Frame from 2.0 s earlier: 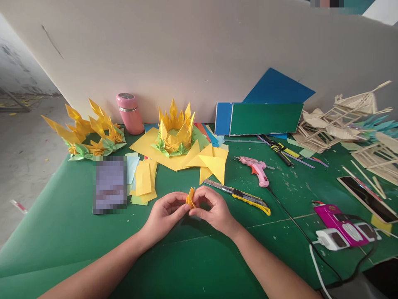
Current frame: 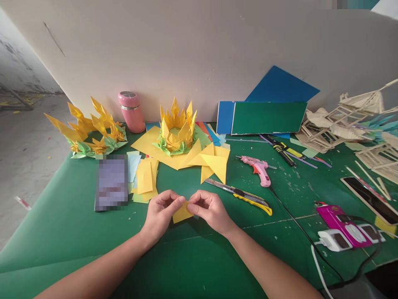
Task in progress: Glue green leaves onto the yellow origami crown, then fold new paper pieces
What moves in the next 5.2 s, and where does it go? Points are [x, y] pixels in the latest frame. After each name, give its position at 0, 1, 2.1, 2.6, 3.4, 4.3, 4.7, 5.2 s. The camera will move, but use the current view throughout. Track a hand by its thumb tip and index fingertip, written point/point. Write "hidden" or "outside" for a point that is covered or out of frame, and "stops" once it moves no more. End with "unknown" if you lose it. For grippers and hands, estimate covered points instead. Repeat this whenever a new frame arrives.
small folded yellow paper: [182, 213] [186, 193] [186, 196] [186, 197] [187, 197] [187, 196] [188, 201] [187, 202]
left hand: [187, 198]/[180, 207] [186, 194]/[187, 191] [184, 197]/[188, 194] [187, 203]/[190, 196] [188, 202]/[194, 196] [189, 200]/[190, 195] [192, 203]/[192, 197] [192, 203]/[192, 198]
right hand: [185, 205]/[193, 209] [192, 195]/[187, 195] [188, 205]/[184, 203] [189, 206]/[187, 204] [191, 197]/[195, 202] [191, 197]/[197, 197] [190, 200]/[197, 200] [190, 200]/[198, 203]

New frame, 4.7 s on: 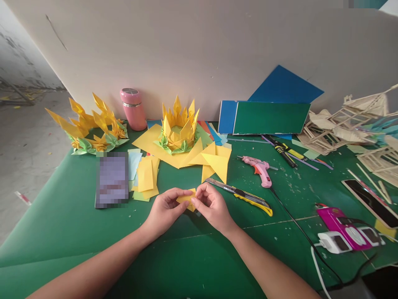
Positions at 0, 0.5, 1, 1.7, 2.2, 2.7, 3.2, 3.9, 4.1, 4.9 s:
left hand: [193, 201]/[193, 196] [193, 202]/[193, 197] [192, 199]/[183, 182] [190, 203]/[185, 190] [190, 198]/[186, 195] [191, 197]/[179, 193] [193, 200]/[182, 195] [192, 201]/[181, 190] [194, 203]/[183, 189] [189, 206]/[185, 194]
right hand: [191, 198]/[197, 199] [190, 199]/[199, 202] [191, 197]/[194, 189] [192, 199]/[188, 191] [191, 198]/[191, 198] [194, 199]/[186, 201] [192, 199]/[191, 201] [192, 198]/[191, 194] [193, 197]/[195, 186] [192, 199]/[188, 203]

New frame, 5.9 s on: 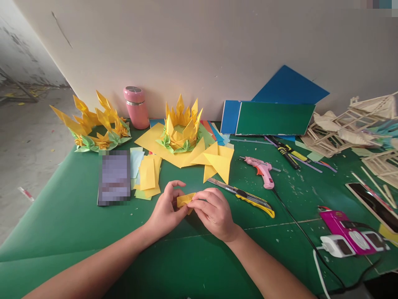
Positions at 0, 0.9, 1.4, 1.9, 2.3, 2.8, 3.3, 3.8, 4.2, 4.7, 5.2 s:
small folded yellow paper: [186, 201] [188, 199] [189, 199] [189, 193] [190, 192] [189, 192] [193, 197] [193, 198] [192, 198] [192, 202] [192, 207]
left hand: [190, 205]/[184, 189] [191, 202]/[185, 187] [192, 199]/[185, 188] [191, 196]/[180, 192] [189, 195]/[183, 192] [189, 195]/[188, 192] [189, 198]/[193, 199] [188, 200]/[193, 201] [190, 199]/[188, 198] [192, 204]/[190, 199] [191, 207]/[192, 201]
right hand: [195, 200]/[188, 206] [195, 199]/[190, 204] [198, 199]/[191, 202] [197, 199]/[194, 202] [196, 203]/[187, 203] [199, 199]/[189, 199] [200, 197]/[194, 196] [199, 195]/[194, 198] [199, 197]/[195, 199] [200, 198]/[195, 203] [199, 201]/[197, 206]

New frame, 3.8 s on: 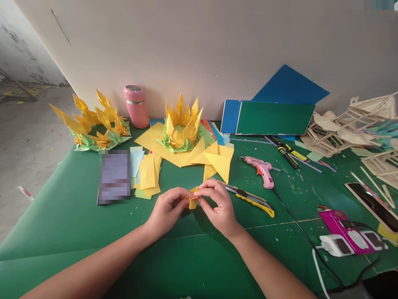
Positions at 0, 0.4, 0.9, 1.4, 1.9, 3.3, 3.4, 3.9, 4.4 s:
small folded yellow paper: [193, 198] [192, 197] [192, 202] [192, 206] [192, 202] [189, 195] [189, 194] [191, 197] [194, 199]
left hand: [188, 199]/[193, 200] [190, 199]/[188, 198] [192, 203]/[190, 198] [191, 207]/[192, 200] [192, 203]/[191, 200] [190, 199]/[189, 198] stops
right hand: [199, 194]/[194, 197] [199, 196]/[195, 198] [200, 197]/[195, 202] [199, 201]/[197, 205] [198, 201]/[195, 207] [194, 198]/[192, 200] [194, 197]/[192, 201] [196, 195]/[194, 197] [195, 199]/[196, 201]

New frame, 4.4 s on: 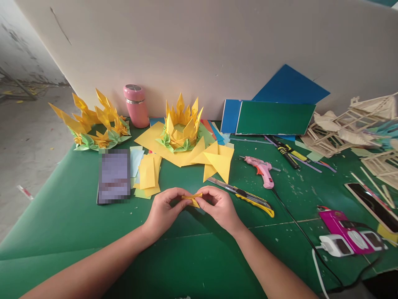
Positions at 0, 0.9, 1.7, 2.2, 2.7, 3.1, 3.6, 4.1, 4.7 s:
small folded yellow paper: [193, 199] [194, 202] [191, 199] [192, 199] [193, 192] [187, 191] [190, 192] stops
left hand: [191, 199]/[190, 200] [192, 201]/[191, 202] [193, 200]/[189, 199] [195, 201]/[185, 197] [195, 200]/[187, 209] [191, 191]/[192, 195] [194, 196]/[194, 198] [196, 200]/[196, 195] [198, 202]/[194, 199]
right hand: [195, 199]/[196, 201] [197, 199]/[197, 202] [195, 201]/[195, 203] [196, 198]/[197, 203] [203, 195]/[199, 197] [197, 200]/[191, 201] [195, 194]/[196, 200] [194, 195]/[197, 202] [191, 196]/[196, 194]

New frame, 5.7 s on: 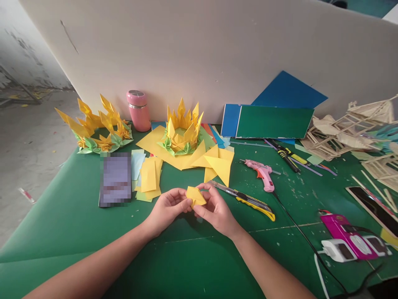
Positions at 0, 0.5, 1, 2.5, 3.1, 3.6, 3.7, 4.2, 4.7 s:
small folded yellow paper: [195, 197] [194, 203] [192, 203] [190, 206] [192, 210] [190, 206] stops
left hand: [196, 200]/[189, 200] [197, 203]/[189, 204] [195, 199]/[188, 201] [196, 203]/[189, 203] [198, 212]/[190, 211] [198, 206]/[189, 206] [197, 205]/[188, 204] [196, 201]/[186, 202] [197, 205]/[187, 204]
right hand: [195, 204]/[197, 191] [195, 199]/[198, 201] [197, 199]/[194, 203] [194, 201]/[195, 203] [194, 200]/[194, 206] [194, 200]/[191, 202] [194, 201]/[190, 199] [199, 201]/[191, 189] [196, 203]/[198, 201]

